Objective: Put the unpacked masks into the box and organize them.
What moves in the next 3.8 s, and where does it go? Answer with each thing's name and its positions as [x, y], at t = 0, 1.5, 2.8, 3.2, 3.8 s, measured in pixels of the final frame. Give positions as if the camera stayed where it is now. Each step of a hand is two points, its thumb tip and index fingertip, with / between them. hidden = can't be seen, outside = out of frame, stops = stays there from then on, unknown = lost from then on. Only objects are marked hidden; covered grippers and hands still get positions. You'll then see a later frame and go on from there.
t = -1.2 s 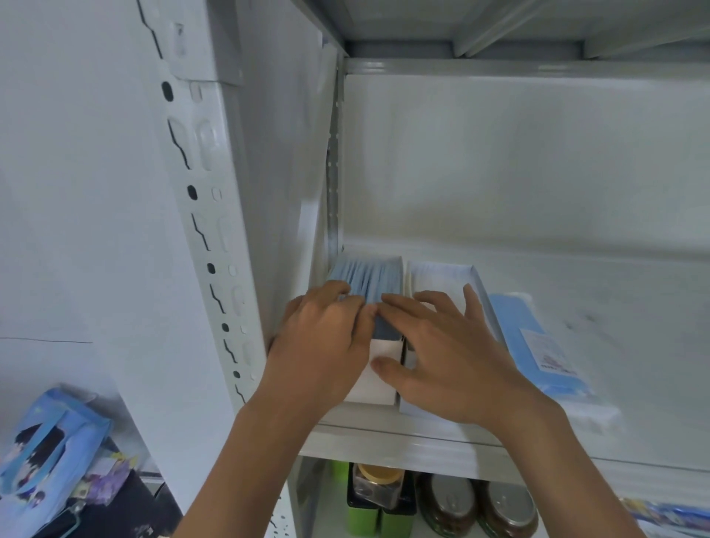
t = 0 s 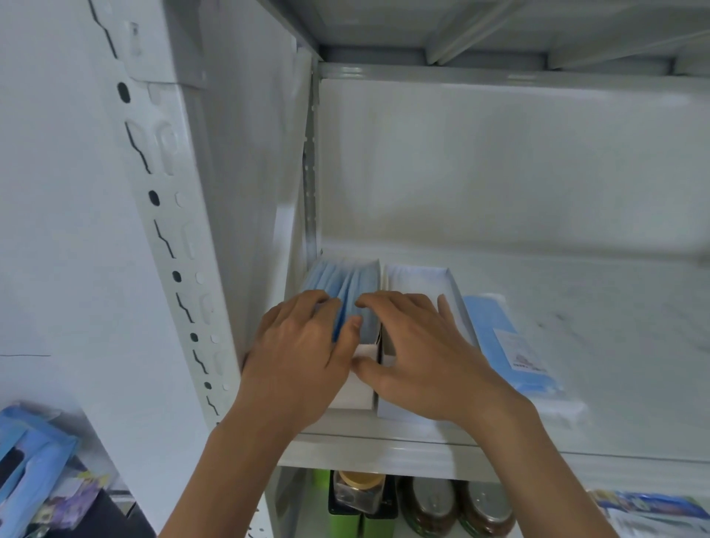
stack of blue masks: [344, 292] [354, 282] [346, 278] [366, 288] [366, 288]
left hand: [350, 318]/[338, 316] [360, 292]/[360, 297] [389, 308]/[378, 324] [406, 325]/[413, 318] [457, 325]/[430, 358]
right hand: [351, 356]/[354, 306] [384, 325]/[361, 294] [425, 331]/[420, 314] [479, 330]/[446, 303] [495, 333]/[478, 284]

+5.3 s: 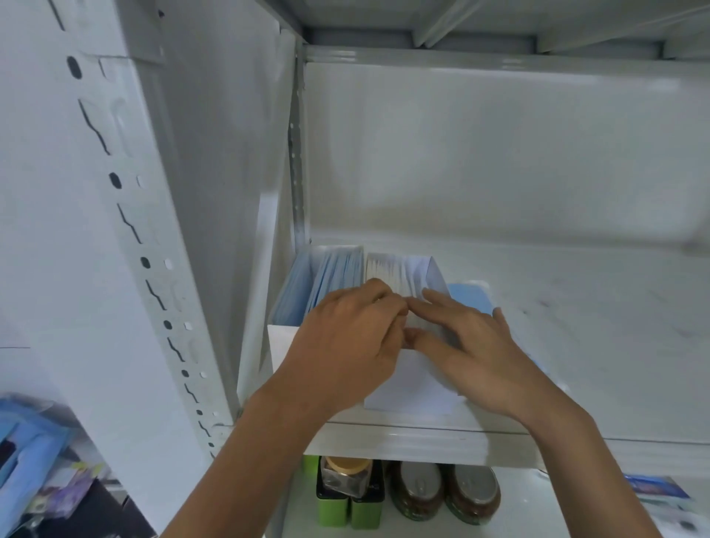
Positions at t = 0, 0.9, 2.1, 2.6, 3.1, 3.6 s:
stack of white masks: [390, 283] [393, 300] [394, 297] [394, 297] [394, 297] [396, 281]
plastic pack of blue masks: [475, 302] [475, 302] [482, 330] [481, 332] [481, 333] [477, 391]
left hand: [397, 318]/[397, 322] [400, 337]/[383, 300] [370, 343]/[373, 331] [368, 348]/[367, 344] [384, 326]/[380, 315] [412, 305]/[397, 294]
right hand: [408, 323]/[392, 295] [421, 368]/[422, 301] [490, 343]/[504, 314] [492, 347]/[504, 319] [496, 341]/[503, 315] [421, 287]/[412, 298]

